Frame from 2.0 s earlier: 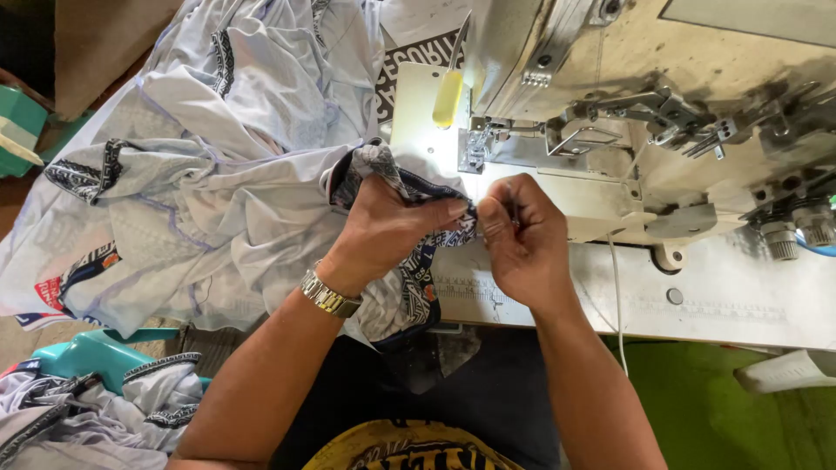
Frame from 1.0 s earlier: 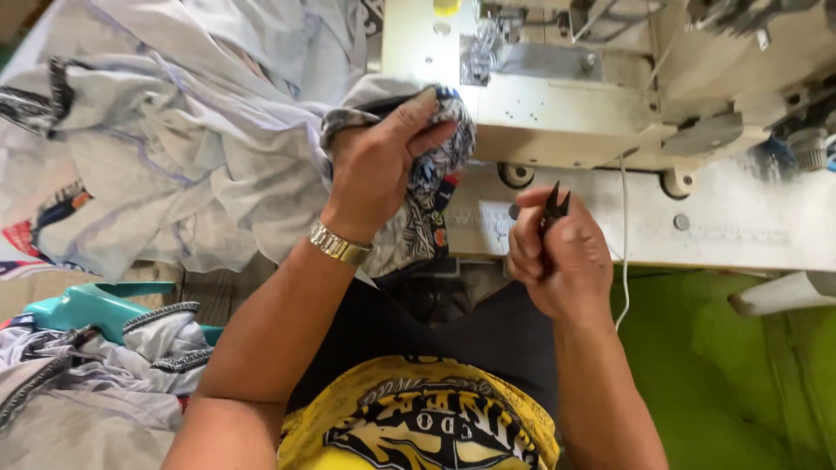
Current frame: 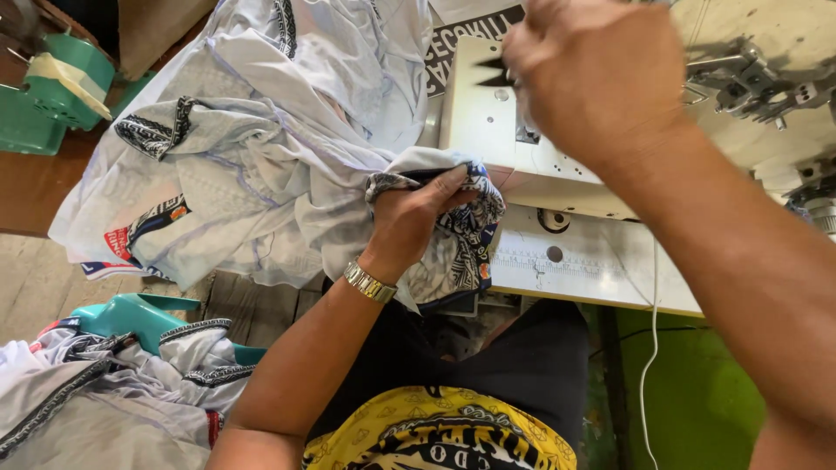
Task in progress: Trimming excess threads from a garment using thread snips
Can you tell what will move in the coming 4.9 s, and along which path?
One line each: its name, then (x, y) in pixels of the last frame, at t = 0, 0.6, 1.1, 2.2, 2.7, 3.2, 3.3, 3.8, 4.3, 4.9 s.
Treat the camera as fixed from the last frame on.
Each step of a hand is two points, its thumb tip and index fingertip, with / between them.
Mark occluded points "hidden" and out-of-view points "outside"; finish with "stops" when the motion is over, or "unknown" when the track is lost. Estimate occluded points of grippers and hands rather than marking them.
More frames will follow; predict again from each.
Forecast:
white jersey with patterned print and dark trim: (324, 202) (347, 179) (360, 165) (345, 162) stops
red-handled thread snips: (496, 73) (522, 208) (540, 164) (516, 157) (516, 157) (518, 157) (518, 158) (519, 158) (541, 151) (551, 141)
small yellow gooseneck lamp: (530, 39) (539, 20) stops
left hand: (463, 171)/(468, 168) (518, 130)/(502, 136) (531, 99)/(509, 97) (501, 86)/(491, 96) (505, 83)/(492, 94) (510, 82)/(493, 96) (510, 82)/(493, 96) (509, 98)/(489, 97) (515, 94)/(496, 98) (509, 121)/(491, 110)
right hand: (553, 40)/(510, 15) (539, 193)/(500, 200) (567, 143)/(514, 142) (537, 142)/(490, 146) (538, 141)/(491, 144) (538, 140)/(491, 144) (537, 142)/(491, 145) (542, 140)/(496, 148) (530, 156)/(522, 146) (535, 137)/(535, 138)

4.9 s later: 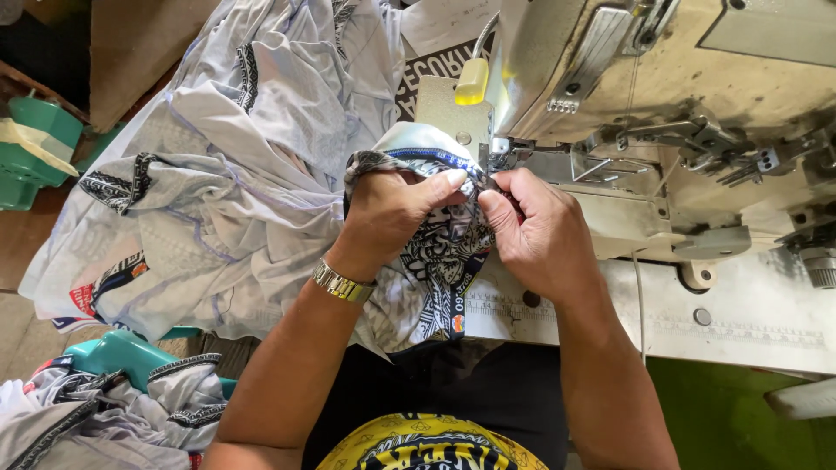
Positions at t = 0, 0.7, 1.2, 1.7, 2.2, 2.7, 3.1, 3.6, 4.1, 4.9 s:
red-handled thread snips: (504, 196) (506, 196) (505, 197) (525, 184) (525, 203) (530, 200) (532, 204) (537, 206) (529, 198) (529, 207)
left hand: (460, 175)/(445, 160) (464, 182)/(448, 164) (466, 188)/(451, 169) (465, 188)/(458, 177) (467, 186)/(463, 185) (466, 189)/(465, 193) (464, 194)/(469, 199) (474, 190)/(473, 192) (464, 191)/(467, 196) (461, 192)/(466, 192)
right hand: (485, 193)/(489, 191) (490, 190)/(488, 194) (485, 191)/(486, 195) (519, 190)/(505, 191) (496, 203)/(500, 195) (493, 201)/(502, 193) (495, 185)/(496, 194) (501, 191)/(506, 204) (520, 203)/(511, 198) (497, 205)/(504, 197)

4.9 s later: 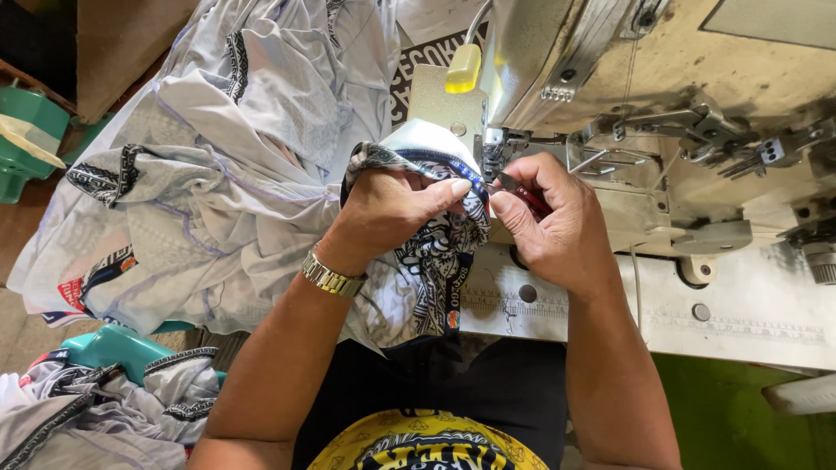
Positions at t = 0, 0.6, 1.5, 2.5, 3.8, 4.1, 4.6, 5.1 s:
red-handled thread snips: (526, 197) (526, 196) (554, 220) (546, 215) (516, 197) (511, 191) stops
left hand: (458, 182)/(463, 182) (466, 186)/(467, 191) (466, 191)/(466, 182) (479, 199)/(478, 177) (462, 142)/(448, 145) (459, 143)/(445, 146) (463, 147)/(451, 147) (465, 149)/(456, 149)
right hand: (494, 195)/(501, 187) (501, 195)/(502, 195) (528, 225)/(528, 215) (501, 206)/(503, 197) (483, 187)/(487, 175) stops

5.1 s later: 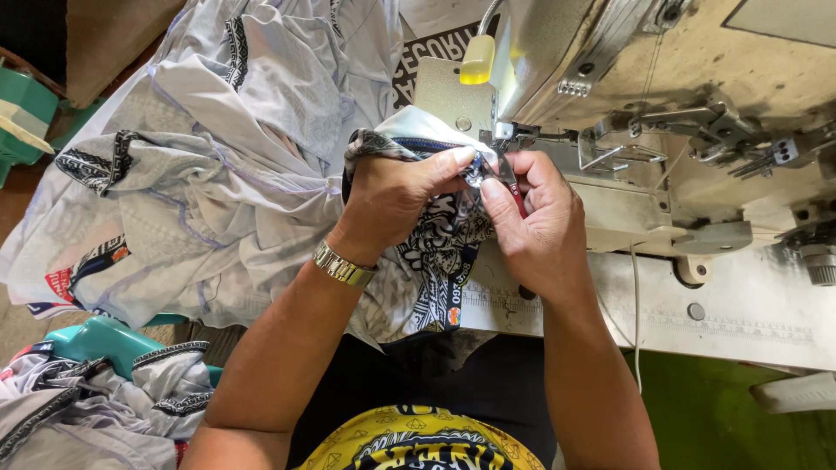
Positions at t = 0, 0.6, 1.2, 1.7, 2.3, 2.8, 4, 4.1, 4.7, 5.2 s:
red-handled thread snips: (513, 189) (514, 189) (523, 187) (517, 188) (523, 189) (544, 195) (516, 186) (516, 186) (519, 184) (533, 187)
left hand: (471, 146)/(460, 146) (474, 149)/(462, 144) (470, 154)/(458, 143) (479, 158)/(463, 145) (477, 151)/(464, 141) (479, 162)/(466, 153) (484, 151)/(470, 153) (480, 149)/(466, 154) (490, 160)/(474, 150) (496, 164)/(480, 150)
right hand: (490, 182)/(491, 170) (493, 182)/(494, 171) (498, 181)/(501, 172) (494, 183)/(496, 176) (481, 183)/(506, 163) (506, 182)/(513, 188) (498, 188)/(496, 197) (498, 189)/(496, 199) (501, 183)/(498, 195) (520, 183)/(510, 212)

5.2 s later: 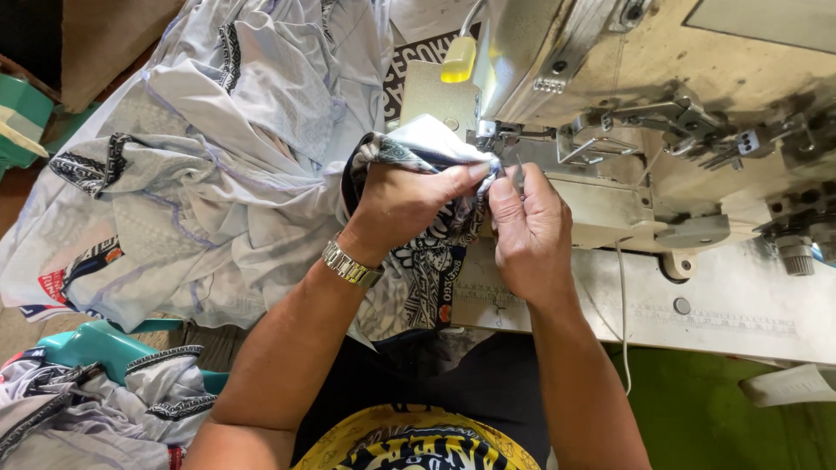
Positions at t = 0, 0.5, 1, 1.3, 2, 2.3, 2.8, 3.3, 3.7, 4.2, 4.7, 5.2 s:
red-handled thread snips: (519, 183) (537, 189) (538, 192) (539, 194) (543, 202) (541, 197) (537, 192) (524, 174) (515, 184) (494, 175) stops
left hand: (481, 160)/(467, 147) (475, 147)/(463, 134) (474, 159)/(459, 141) (473, 160)/(458, 137) (465, 162)/(453, 146) (474, 167)/(459, 146) (476, 175)/(462, 157) (474, 131)/(466, 132) (478, 148)/(458, 147) (452, 134)/(440, 132) (445, 133)/(440, 140) (448, 136)/(444, 138)
right hand: (506, 179)/(497, 207) (494, 184)/(510, 165) (499, 174)/(504, 175) (491, 188)/(506, 182) (498, 197)/(499, 191) (495, 181)/(496, 172) (509, 202)/(496, 191) (502, 168)/(503, 170) (489, 177)/(492, 187) (472, 169)/(473, 175) stops

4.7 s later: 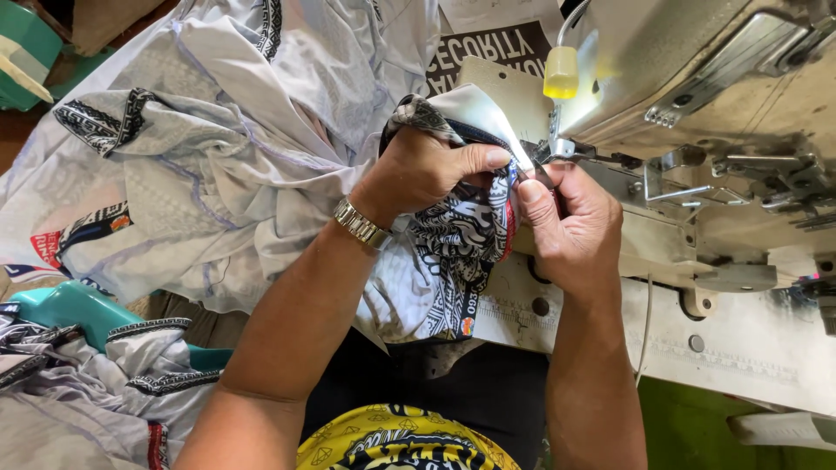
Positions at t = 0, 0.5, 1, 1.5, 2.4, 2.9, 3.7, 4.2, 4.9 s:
red-handled thread snips: (550, 187) (549, 187) (551, 190) (551, 188) (550, 192) (570, 208) (602, 218) (598, 206) (575, 203)
left hand: (508, 141)/(495, 145) (511, 144)/(500, 144) (506, 145)/(498, 144) (510, 141)/(499, 141) (512, 141)/(500, 137) (526, 148)/(505, 142) (532, 167)/(514, 147) (540, 172)/(520, 152) (526, 172)/(503, 154)
right hand: (527, 182)/(525, 192) (528, 181)/(525, 194) (527, 180)/(528, 195) (526, 181)/(526, 197) (525, 182)/(526, 197) (512, 204)/(536, 184) (553, 193)/(559, 196) (558, 171)/(567, 164) (537, 174)/(544, 172)

